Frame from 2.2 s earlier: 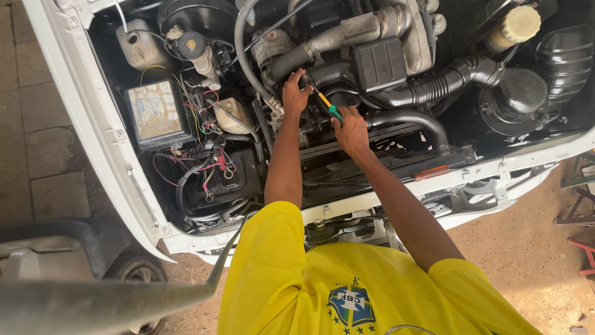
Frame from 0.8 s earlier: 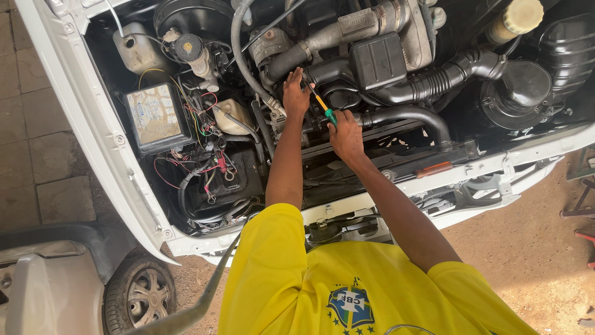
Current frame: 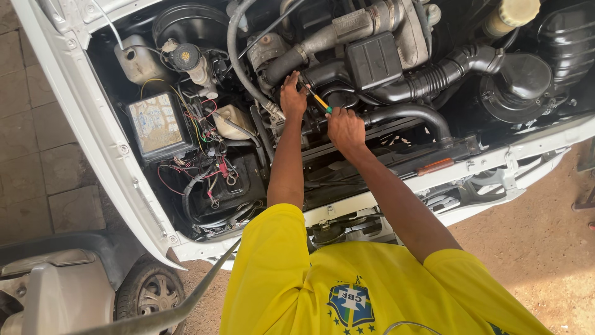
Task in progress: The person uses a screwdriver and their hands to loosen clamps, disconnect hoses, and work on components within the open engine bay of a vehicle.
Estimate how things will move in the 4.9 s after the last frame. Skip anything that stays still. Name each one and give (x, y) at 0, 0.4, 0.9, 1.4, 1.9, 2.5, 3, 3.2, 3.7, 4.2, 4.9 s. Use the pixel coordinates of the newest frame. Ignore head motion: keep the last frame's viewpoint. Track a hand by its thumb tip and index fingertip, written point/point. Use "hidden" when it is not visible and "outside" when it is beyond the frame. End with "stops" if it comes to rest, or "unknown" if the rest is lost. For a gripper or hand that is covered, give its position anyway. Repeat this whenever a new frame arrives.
right hand: (327, 116)/(338, 119) (325, 115)/(335, 115) (323, 117)/(333, 114) (331, 118)/(337, 121) (328, 119)/(331, 125) (329, 119)/(332, 128) (328, 120)/(333, 131) (328, 121)/(335, 128) (325, 117)/(330, 124) (327, 121)/(336, 122) (328, 122)/(336, 122)

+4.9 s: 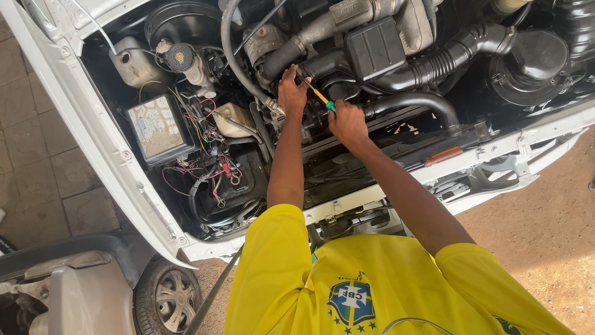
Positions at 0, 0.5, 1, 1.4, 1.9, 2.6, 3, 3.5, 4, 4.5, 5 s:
right hand: (331, 113)/(339, 113) (329, 116)/(338, 115) (324, 112)/(330, 124) (329, 109)/(339, 109) (321, 115)/(326, 115) (328, 116)/(338, 112) (328, 110)/(338, 117) (329, 114)/(339, 113) (324, 114)/(333, 114) (328, 100)/(327, 116) (326, 108)/(331, 125)

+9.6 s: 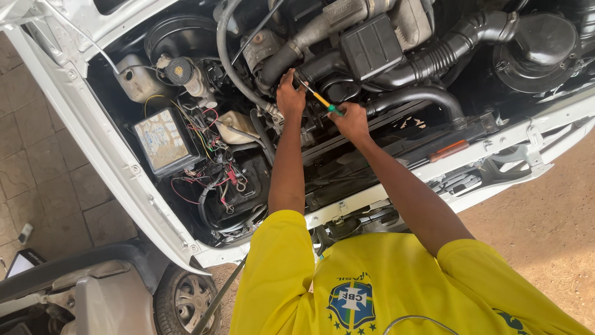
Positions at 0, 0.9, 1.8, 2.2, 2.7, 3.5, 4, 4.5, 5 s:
screwdriver with green handle and yellow shaft: (326, 103) (329, 102) (318, 112) (322, 109) (324, 109) (337, 119) (422, 181) (434, 149) (406, 86)
left hand: (305, 85)/(290, 69) (303, 90)/(290, 72) (304, 86)/(292, 69) (303, 88)/(291, 69) (304, 86)/(292, 69) (306, 87)/(293, 70) (315, 93)/(298, 66) (379, 132)/(369, 115) (376, 115)/(371, 102)
right hand: (329, 113)/(337, 116) (331, 111)/(344, 113) (322, 116)/(326, 132) (323, 118)/(334, 119) (324, 113)/(337, 120) (338, 127)/(343, 142) (424, 191)/(417, 201) (444, 165)/(449, 161) (422, 88)/(422, 81)

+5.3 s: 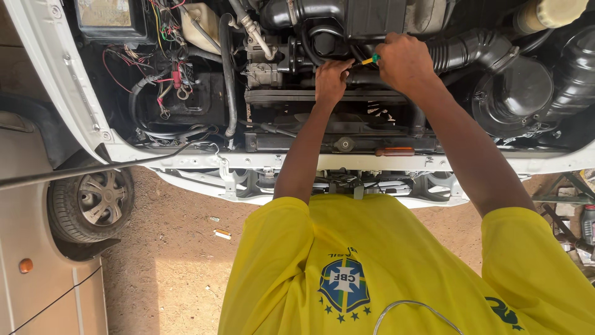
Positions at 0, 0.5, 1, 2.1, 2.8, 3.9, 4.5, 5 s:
screwdriver with green handle and yellow shaft: (369, 61) (365, 60) hidden hidden hidden (372, 93) (401, 125) (460, 67)
left hand: (345, 74)/(352, 59) (352, 69)/(355, 65) (348, 69)/(356, 67) (351, 76)/(349, 75) (382, 69)/(372, 53) (380, 78)/(370, 83) (398, 103)/(404, 75) (423, 91)/(425, 48)
right hand: (382, 64)/(384, 56) (379, 60)/(379, 55) (379, 52)/(385, 51) (366, 71)/(370, 68) (385, 68)/(390, 60) (383, 108)/(391, 105) (399, 142)/(394, 146) (480, 76)/(499, 66)

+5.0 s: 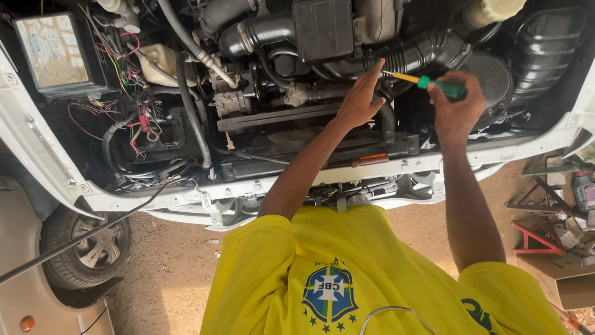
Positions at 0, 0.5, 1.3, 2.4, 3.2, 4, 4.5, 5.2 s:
screwdriver with green handle and yellow shaft: (412, 79) (397, 33) (395, 31) (389, 37) (386, 37) (384, 42) (382, 45) hidden
left hand: (384, 101)/(379, 60) (413, 76)/(378, 35) (411, 75)/(383, 31) (409, 73)/(383, 36) (409, 75)/(378, 36) (405, 70)/(377, 40) (397, 73)/(375, 42) (389, 53)/(380, 37)
right hand: (431, 87)/(447, 77) (413, 25)/(421, 12) (405, 26)/(413, 13) (405, 27)/(412, 21) (404, 29)/(409, 24) (380, 43)/(388, 32) (391, 41)/(393, 27) (385, 43)/(388, 36)

